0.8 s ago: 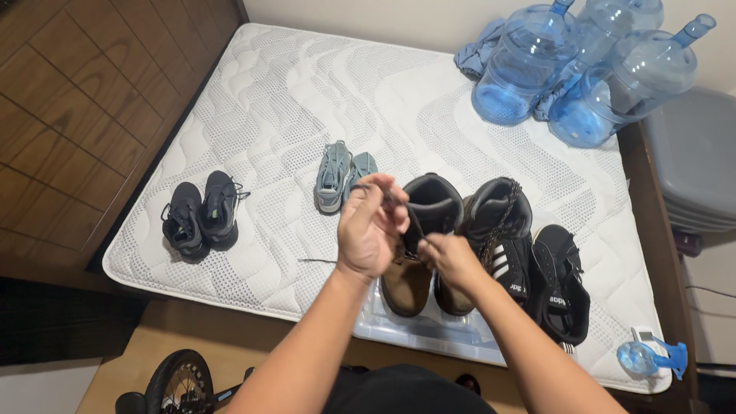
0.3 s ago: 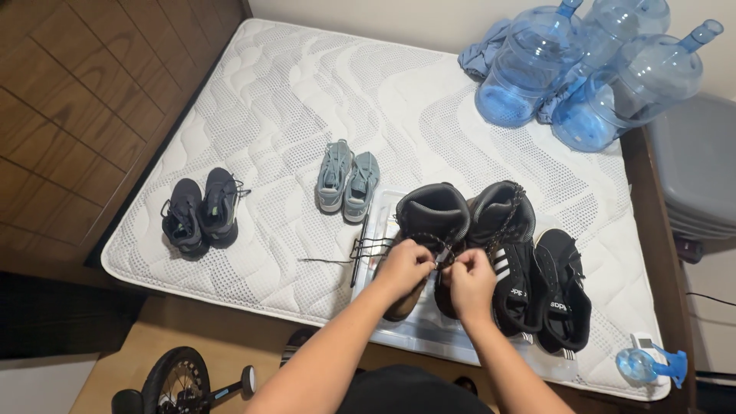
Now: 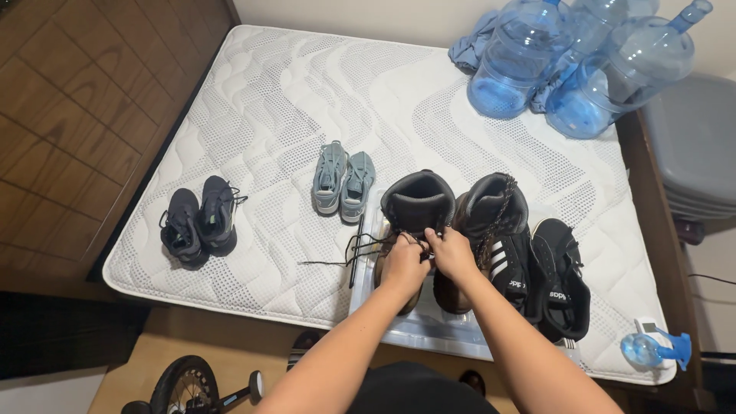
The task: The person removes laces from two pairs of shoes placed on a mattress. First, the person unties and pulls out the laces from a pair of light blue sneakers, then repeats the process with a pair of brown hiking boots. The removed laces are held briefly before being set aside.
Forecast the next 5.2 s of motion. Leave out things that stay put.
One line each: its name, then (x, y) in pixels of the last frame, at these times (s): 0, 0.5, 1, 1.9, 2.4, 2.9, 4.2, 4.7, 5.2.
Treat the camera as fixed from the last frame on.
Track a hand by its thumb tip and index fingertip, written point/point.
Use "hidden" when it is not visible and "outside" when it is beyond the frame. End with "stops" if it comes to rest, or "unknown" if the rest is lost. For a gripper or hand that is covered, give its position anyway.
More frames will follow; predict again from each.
dark boot lace: (379, 245) (342, 245) (343, 254) (380, 248) (396, 252) (439, 269) (501, 131) (493, 156) (555, 173)
left hand: (430, 262)/(425, 251) (308, 225)/(315, 231) (408, 236)/(398, 242) (434, 264)/(432, 273) (443, 288)/(443, 290) (403, 246)/(385, 248) (429, 182)/(432, 194) (421, 194)/(419, 182) (392, 253)/(380, 251)
right hand: (428, 231)/(437, 241) (433, 236)/(444, 250) (414, 251)/(414, 246) (464, 279)/(460, 274) (445, 268)/(445, 278) (469, 265)/(468, 252) (640, 8)/outside (457, 208)/(452, 219) (513, 175)/(501, 199)

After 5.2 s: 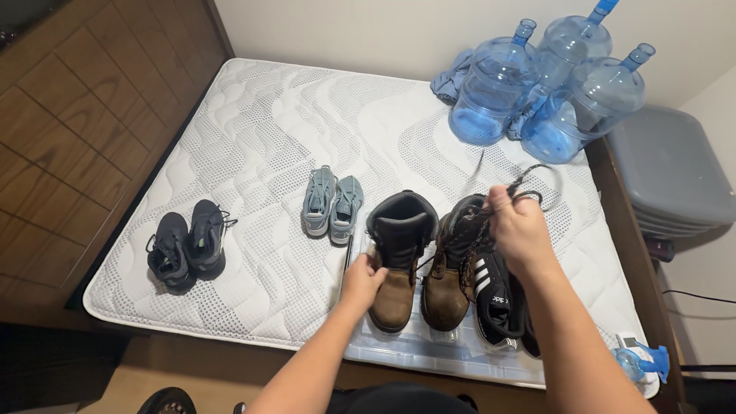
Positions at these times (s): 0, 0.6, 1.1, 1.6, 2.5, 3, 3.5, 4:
dark boot lace: (527, 186) (487, 145) (456, 144) (537, 18) (492, 95) (517, 126) (488, 167) (417, 232)
left hand: (382, 270)/(369, 268) (400, 263)/(404, 246) (483, 149)/(487, 110) (492, 75)/(499, 100) (456, 188)/(461, 203) (478, 155)/(493, 170) (585, 51)/(579, 47) (424, 170)/(411, 154)
right hand: (490, 190)/(480, 213) (431, 173)/(444, 201) (464, 110)/(455, 109) outside unknown

